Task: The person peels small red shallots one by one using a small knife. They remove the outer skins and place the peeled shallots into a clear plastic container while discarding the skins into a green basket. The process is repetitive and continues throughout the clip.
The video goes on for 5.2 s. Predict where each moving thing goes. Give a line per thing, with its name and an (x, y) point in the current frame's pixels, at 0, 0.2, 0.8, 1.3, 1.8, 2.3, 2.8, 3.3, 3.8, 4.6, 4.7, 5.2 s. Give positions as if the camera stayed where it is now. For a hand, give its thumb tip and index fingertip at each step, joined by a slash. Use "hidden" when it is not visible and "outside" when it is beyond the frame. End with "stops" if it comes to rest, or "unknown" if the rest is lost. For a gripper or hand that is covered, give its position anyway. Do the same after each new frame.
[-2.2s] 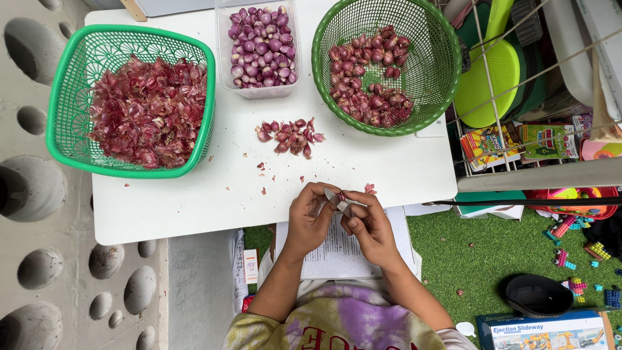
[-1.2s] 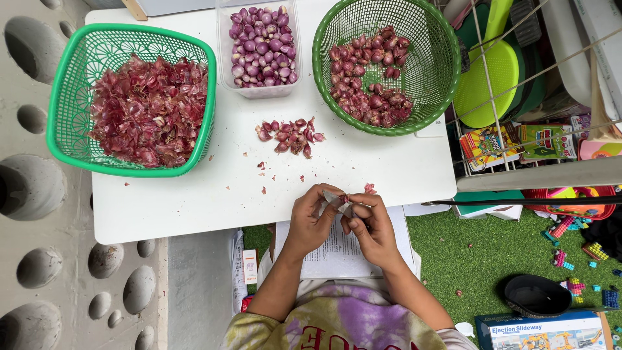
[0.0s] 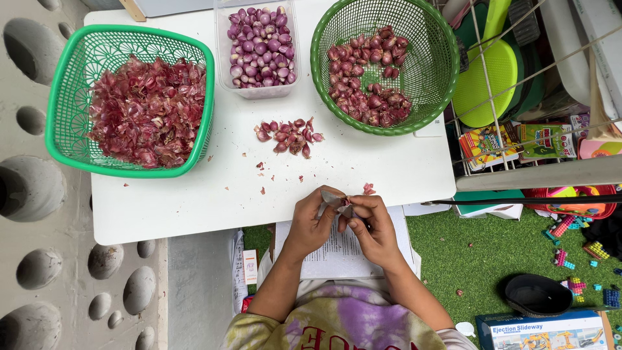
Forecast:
small paring knife: (343, 209) (345, 211) (374, 186) (384, 174) (383, 178) (381, 179) (382, 180) (371, 179) (369, 182) stops
small red shallot: (343, 201) (343, 204) (341, 202) (311, 197) (154, 136) hidden hidden hidden hidden (123, 107) (116, 100) (254, 84)
left hand: (340, 203)/(345, 202) (339, 204)/(345, 204) (340, 205)/(341, 201) (315, 202)/(311, 194) (158, 147)/(147, 133) (248, 162)/(249, 146) (257, 153)/(253, 133) (126, 123)/(126, 117) (158, 136)/(147, 127) (118, 113)/(95, 89) (120, 102)/(105, 91) (260, 97)/(252, 81)
right hand: (349, 220)/(351, 201) (349, 221)/(349, 205) (377, 203)/(379, 187) (396, 196)/(370, 177) (377, 198)/(375, 188) (374, 201)/(373, 191) (375, 202)/(374, 192) (368, 203)/(365, 194) (367, 206)/(364, 197) stops

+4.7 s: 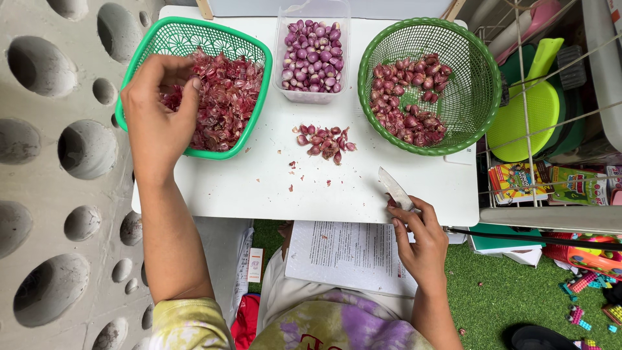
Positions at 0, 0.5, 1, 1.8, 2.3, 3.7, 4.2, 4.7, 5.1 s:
small paring knife: (401, 196) (400, 198) (401, 203) (392, 219) (377, 222) (376, 227) (384, 223) (392, 206) (394, 190)
small red shallot: (194, 78) (313, 83) hidden hidden hidden hidden hidden hidden hidden
small red shallot: (302, 140) hidden hidden (357, 191) (367, 207) (371, 216) (377, 211) (374, 211) (360, 200)
left hand: (196, 81)/(188, 69) (315, 96)/(312, 81) (306, 139)/(294, 133) (358, 194)/(355, 184) (360, 216)/(365, 203) (364, 224)/(361, 222) (373, 219)/(382, 207) (372, 218)/(377, 198) (358, 206)/(361, 195)
right hand: (394, 217)/(392, 209) (394, 220)/(393, 211) (394, 225)/(392, 215) (390, 231)/(390, 205) (379, 233)/(380, 205) (379, 239)/(379, 220) (389, 234)/(386, 222) (396, 221)/(393, 209) (398, 207)/(393, 185)

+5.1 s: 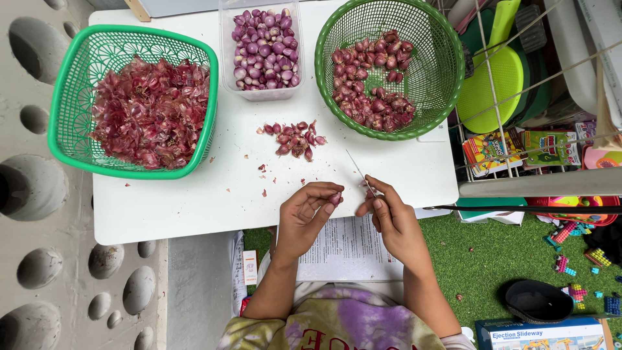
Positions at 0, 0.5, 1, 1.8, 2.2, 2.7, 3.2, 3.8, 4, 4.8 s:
small paring knife: (367, 182) (362, 191) (346, 212) (352, 207) (347, 214) (348, 218) (357, 209) (354, 206) (360, 195) (363, 181)
small red shallot: (334, 198) (334, 198) (340, 200) (348, 206) (345, 204) (346, 210) (350, 208) (347, 205) (345, 207) (335, 191)
left hand: (332, 205)/(334, 194) (331, 205)/(333, 192) (336, 207)/(334, 200) (347, 211)/(342, 211) (340, 211)/(338, 209) (341, 217)/(341, 215) (344, 210)/(345, 203) (343, 206)/(345, 200) (340, 207)/(345, 203) (332, 199)/(334, 184)
right hand: (374, 199)/(366, 177) (366, 209)/(361, 180) (352, 227)/(347, 198) (356, 223)/(357, 204) (353, 230)/(350, 203) (352, 230)/(351, 211) (366, 223)/(360, 210) (362, 220)/(358, 207) (366, 210)/(363, 197) (369, 201)/(365, 175)

